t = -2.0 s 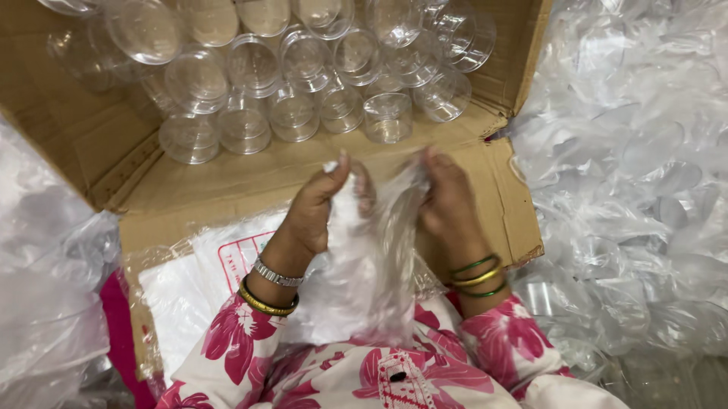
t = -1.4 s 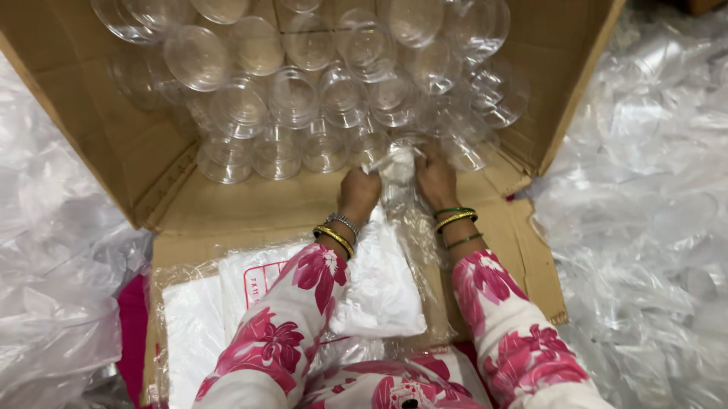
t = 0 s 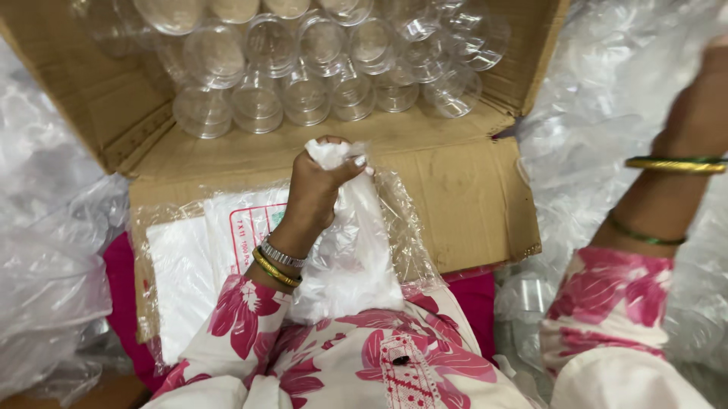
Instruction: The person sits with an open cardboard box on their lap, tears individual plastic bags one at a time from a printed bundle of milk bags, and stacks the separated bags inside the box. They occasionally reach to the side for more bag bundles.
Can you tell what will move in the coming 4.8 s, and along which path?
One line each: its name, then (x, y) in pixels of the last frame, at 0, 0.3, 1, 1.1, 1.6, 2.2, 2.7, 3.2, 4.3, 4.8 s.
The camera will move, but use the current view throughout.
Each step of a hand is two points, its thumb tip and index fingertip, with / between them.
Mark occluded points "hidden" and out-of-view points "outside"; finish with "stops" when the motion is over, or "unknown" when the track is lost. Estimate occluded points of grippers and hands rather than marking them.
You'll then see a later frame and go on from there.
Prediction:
bunch of white plastic bags: (347, 250) (353, 241) (310, 238) (307, 241) (306, 211) (291, 211) (292, 262) (300, 246) (269, 255) (273, 204)
thin translucent plastic bag: hidden hidden (329, 190) (323, 177) (279, 131) (275, 137) (365, 192) hidden hidden hidden
thin translucent plastic bag: hidden hidden hidden hidden hidden hidden hidden hidden (180, 235) (248, 131)
clear plastic cup: (257, 108) (257, 108) (257, 108) (257, 108) (257, 108) (271, 133) (365, 205) hidden hidden hidden
left hand: (361, 163)/(349, 144) (362, 155)/(352, 140) (282, 129)/(294, 137) (271, 133)/(281, 136) (244, 119)/(249, 132) (236, 109)/(240, 117) (288, 144)/(294, 129) (293, 157)/(285, 134) (212, 152)/(213, 148) (196, 122)/(175, 122)
right hand: (702, 45)/(719, 22) (391, 157)/(386, 143) (343, 107)/(337, 121) (347, 82)/(338, 91) (274, 91)/(277, 81) (286, 105)/(280, 101) (418, 138)/(417, 138) (654, 70)/(666, 61) (255, 100)/(252, 118) (246, 113)/(243, 106)

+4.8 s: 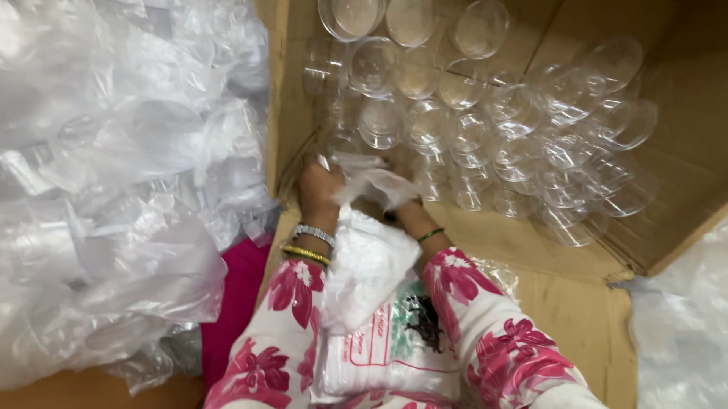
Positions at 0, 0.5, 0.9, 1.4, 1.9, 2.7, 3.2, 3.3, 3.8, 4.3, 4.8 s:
bunch of white plastic bags: (364, 261) (361, 260) (360, 264) (356, 259) (393, 345) (446, 352) (421, 344) (417, 338) (425, 280) (432, 263) (442, 293)
thin translucent plastic bag: (370, 187) (360, 191) (357, 193) (366, 201) (499, 341) hidden hidden hidden hidden hidden hidden
thin translucent plastic bag: hidden hidden hidden hidden hidden hidden (464, 296) (453, 301) (483, 196) (429, 172) (456, 221)
clear plastic cup: (339, 148) (345, 154) (350, 172) (367, 195) (503, 405) hidden hidden hidden hidden hidden hidden
clear plastic cup: (429, 125) (429, 125) (429, 125) (429, 125) (429, 125) (429, 125) (429, 125) (429, 125) (429, 125) (429, 140) (457, 210)
left hand: (332, 165)/(312, 157) (342, 166)/(333, 169) (337, 167)/(300, 153) (345, 166)/(335, 161) (436, 247)/(436, 235) (484, 258)/(474, 242) (444, 248)/(436, 233) (441, 230)/(436, 217) (435, 159)/(428, 163) (400, 156)/(400, 163) (421, 174)/(422, 172)
right hand: (375, 171)/(376, 165) (356, 174)/(351, 166) (353, 174)/(353, 154) (384, 173)/(379, 161) (553, 292)/(539, 292) (509, 284)/(508, 269) (497, 243)/(490, 239) (500, 229)/(483, 235) (521, 128)/(516, 128) (437, 128)/(437, 112) (492, 187)/(477, 168)

